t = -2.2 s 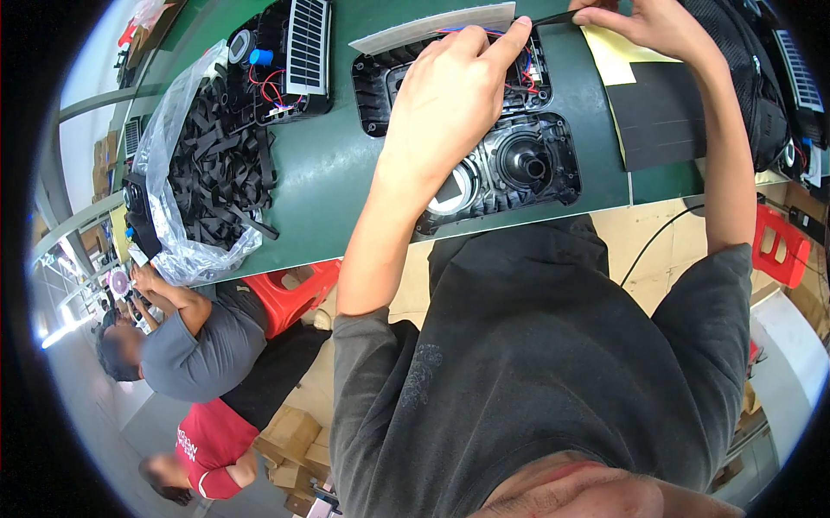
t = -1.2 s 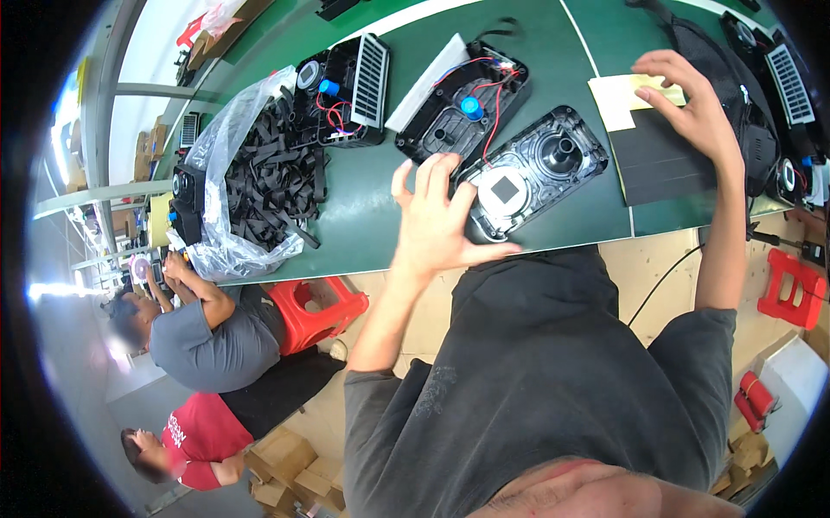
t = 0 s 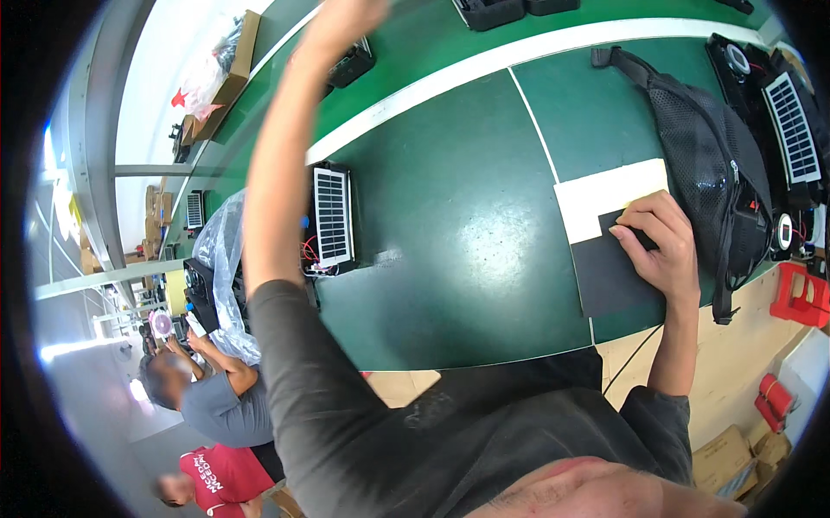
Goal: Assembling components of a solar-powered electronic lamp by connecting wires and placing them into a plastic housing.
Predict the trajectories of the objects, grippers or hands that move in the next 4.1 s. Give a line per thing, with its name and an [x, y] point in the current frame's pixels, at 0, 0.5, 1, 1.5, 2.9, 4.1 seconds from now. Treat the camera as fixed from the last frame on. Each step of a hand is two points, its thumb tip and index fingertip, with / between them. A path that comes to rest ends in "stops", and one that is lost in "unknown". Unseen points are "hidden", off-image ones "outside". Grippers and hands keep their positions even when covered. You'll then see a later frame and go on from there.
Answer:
open black lamp housing with wires: [350, 65] [348, 57] [402, 105] [464, 256] [465, 313] [464, 318]
left hand: outside [318, 55]/[345, 36] [356, 102]/[356, 77] [465, 256]/[446, 218] [480, 376]/[446, 316] [475, 248]/[484, 232]
right hand: [617, 228]/[630, 221] [624, 225]/[635, 220] [623, 219]/[635, 217] [601, 216]/[613, 203] [481, 238]/[493, 227] [509, 243]/[513, 232]

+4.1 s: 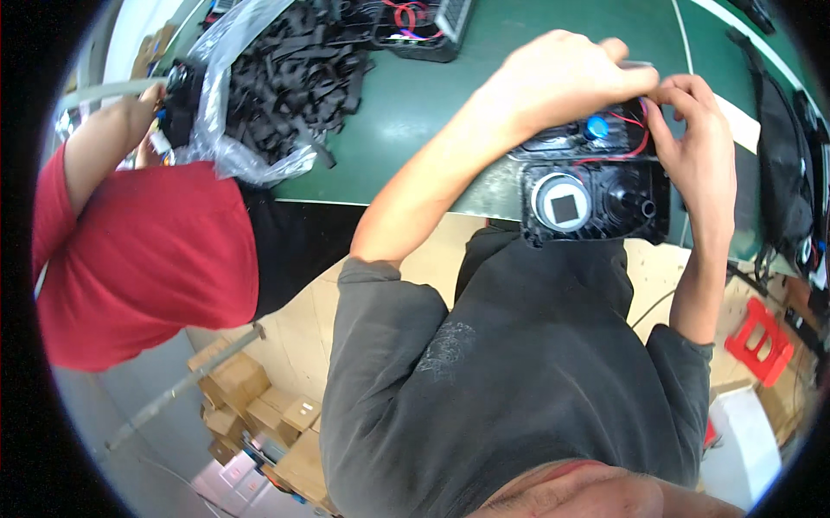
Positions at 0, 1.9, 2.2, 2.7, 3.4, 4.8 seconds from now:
open black lamp housing with wires: [594, 155] [585, 157] [585, 136] [599, 140] [587, 139] [591, 146]
small black foam tape strip: hidden hidden hidden [717, 141] [681, 130] [636, 105]
left hand: [620, 89]/[635, 79] [569, 263]/[592, 145] [559, 228]/[572, 109] [619, 130]/[623, 81] [611, 117]/[621, 104] [627, 116]/[630, 96]
right hand: [648, 104]/[653, 96] [672, 117]/[663, 96] [728, 129]/[718, 106] [718, 148]/[719, 127] [687, 141]/[696, 129] [650, 109]/[646, 93]

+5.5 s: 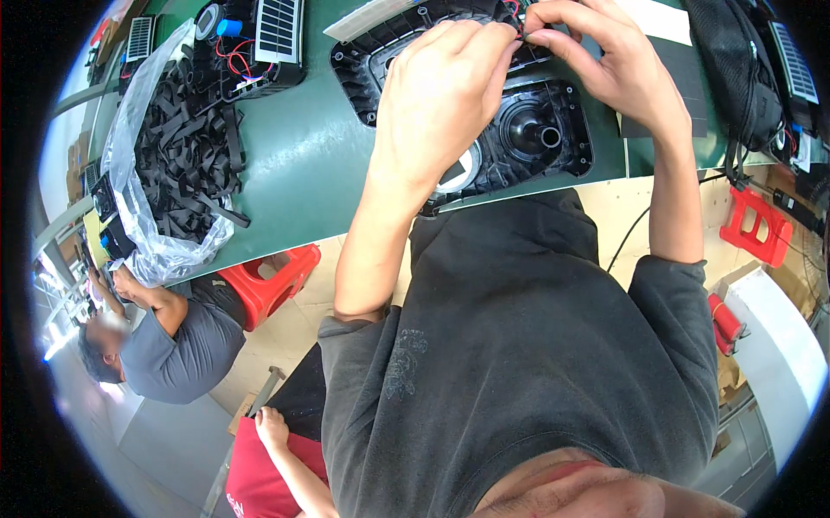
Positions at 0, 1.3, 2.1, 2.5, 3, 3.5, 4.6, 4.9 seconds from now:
open black lamp housing with wires: [480, 101] [480, 104] [470, 94] [460, 78] stops
left hand: [506, 49]/[510, 30] [515, 62]/[515, 51] [493, 189]/[451, 75] [489, 188]/[405, 47] [243, 155]/[228, 164] [225, 116]/[223, 111] [507, 46]/[516, 19] [482, 9]/outside
right hand: [554, 49]/[554, 34] [550, 47]/[547, 38] [661, 47]/[654, 26] [653, 55]/[644, 28] [667, 40]/[660, 22] [491, 64]/[460, 45] outside outside

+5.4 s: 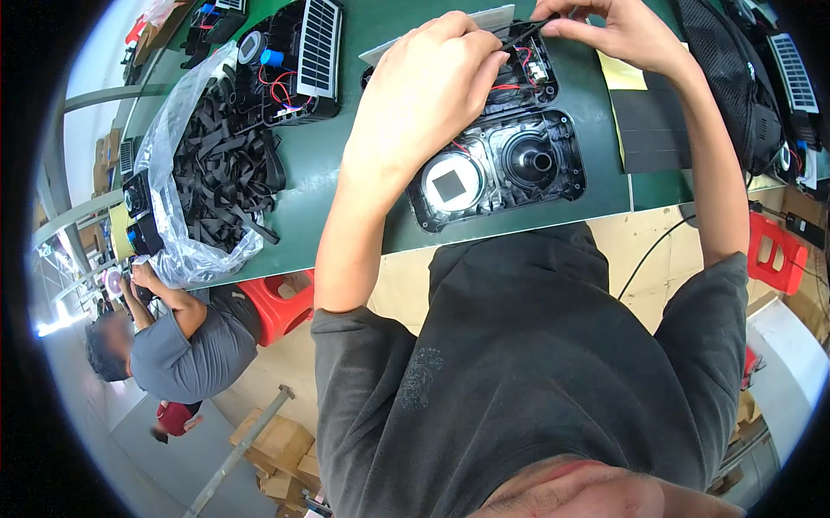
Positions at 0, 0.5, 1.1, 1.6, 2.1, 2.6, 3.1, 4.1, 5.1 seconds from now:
black fabric strap loop: [521, 34] [521, 32] [512, 31] [515, 30] [504, 26] [514, 24] [506, 29] [499, 29] [551, 1]
left hand: [499, 58]/[490, 47] [498, 61]/[488, 54] [495, 54]/[479, 55] [494, 54]/[485, 44] [491, 53]/[469, 58] [500, 54]/[483, 53] [496, 57]/[476, 61] [490, 54]/[475, 58] [453, 217]/[422, 98]
right hand: [551, 31]/[539, 17] [546, 20]/[537, 16] [543, 22]/[532, 18] [546, 25]/[537, 18] [544, 20]/[530, 12] [547, 20]/[534, 10] [532, 15]/[525, 14] [529, 15]/[522, 8] outside

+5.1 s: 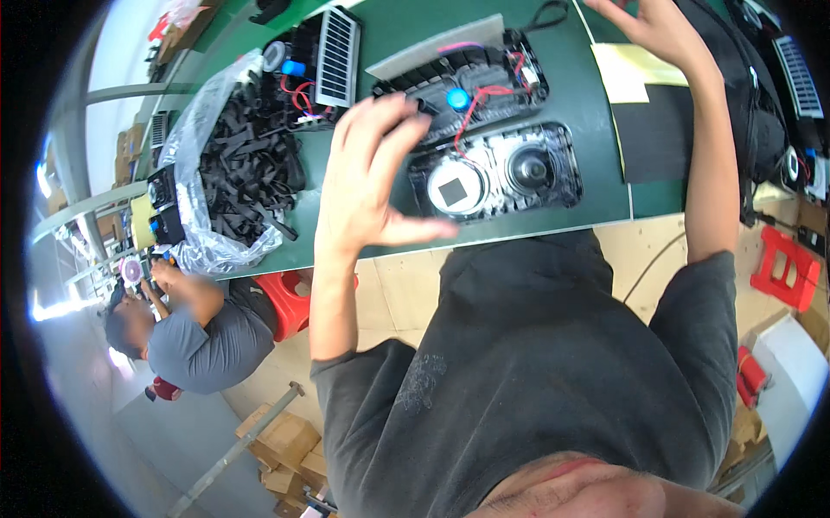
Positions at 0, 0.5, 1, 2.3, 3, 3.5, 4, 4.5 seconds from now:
open black lamp housing with wires: [473, 127] [491, 152] [499, 153] outside outside hidden hidden hidden
open black lamp housing with wires: hidden hidden hidden hidden outside [504, 79] [506, 152] [490, 151]
black fabric strap loop: [546, 17] [445, 13] [419, 23] hidden outside hidden hidden hidden
left hand: [455, 226]/[423, 117] [467, 245]/[438, 211] [487, 253]/[481, 229] outside outside [474, 94]/[477, 59] [523, 205]/[468, 147] [503, 243]/[449, 164]
right hand: [591, 5]/outside [599, 5]/outside [603, 10]/outside [622, 13]/[624, 1] [620, 12]/[625, 9] outside [591, 121]/[581, 77] [658, 89]/[648, 64]

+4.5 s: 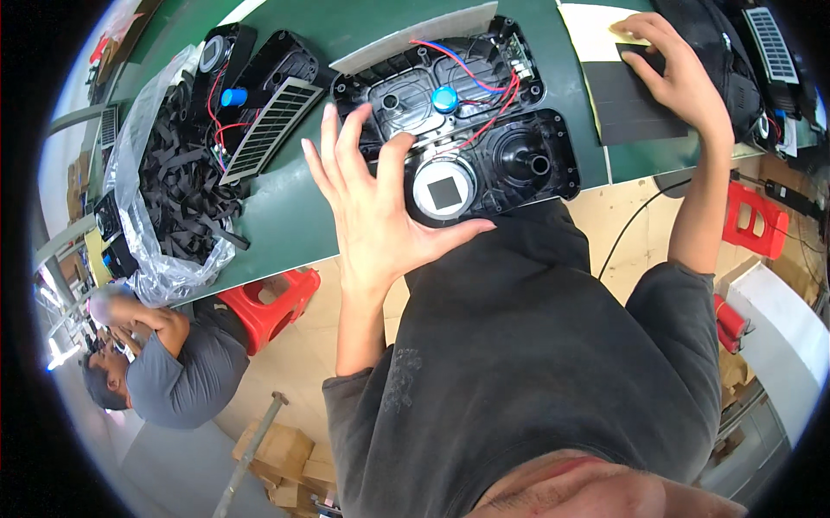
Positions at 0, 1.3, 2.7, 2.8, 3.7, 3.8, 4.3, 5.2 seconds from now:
open black lamp housing with wires: [456, 119] [465, 130] [470, 134] [470, 133] [470, 131] [469, 129] [465, 130] [466, 137]
small black foam tape strip: hidden hidden hidden hidden [632, 54] [629, 52] [618, 33] [525, 85]
left hand: [477, 218]/[412, 137] [458, 43]/[461, 28] [468, 49]/[486, 19] [468, 49]/[486, 21] [505, 103]/[486, 90] [499, 95]/[488, 84] [482, 89]/[477, 81] [506, 97]/[502, 81]
right hand: [630, 52]/[619, 27] [508, 30]/[511, 24] [534, 71]/[517, 45] [534, 72]/[518, 46] [638, 60]/[633, 42] [634, 55]/[637, 46] [629, 36]/[634, 32] [542, 96]/[539, 76]

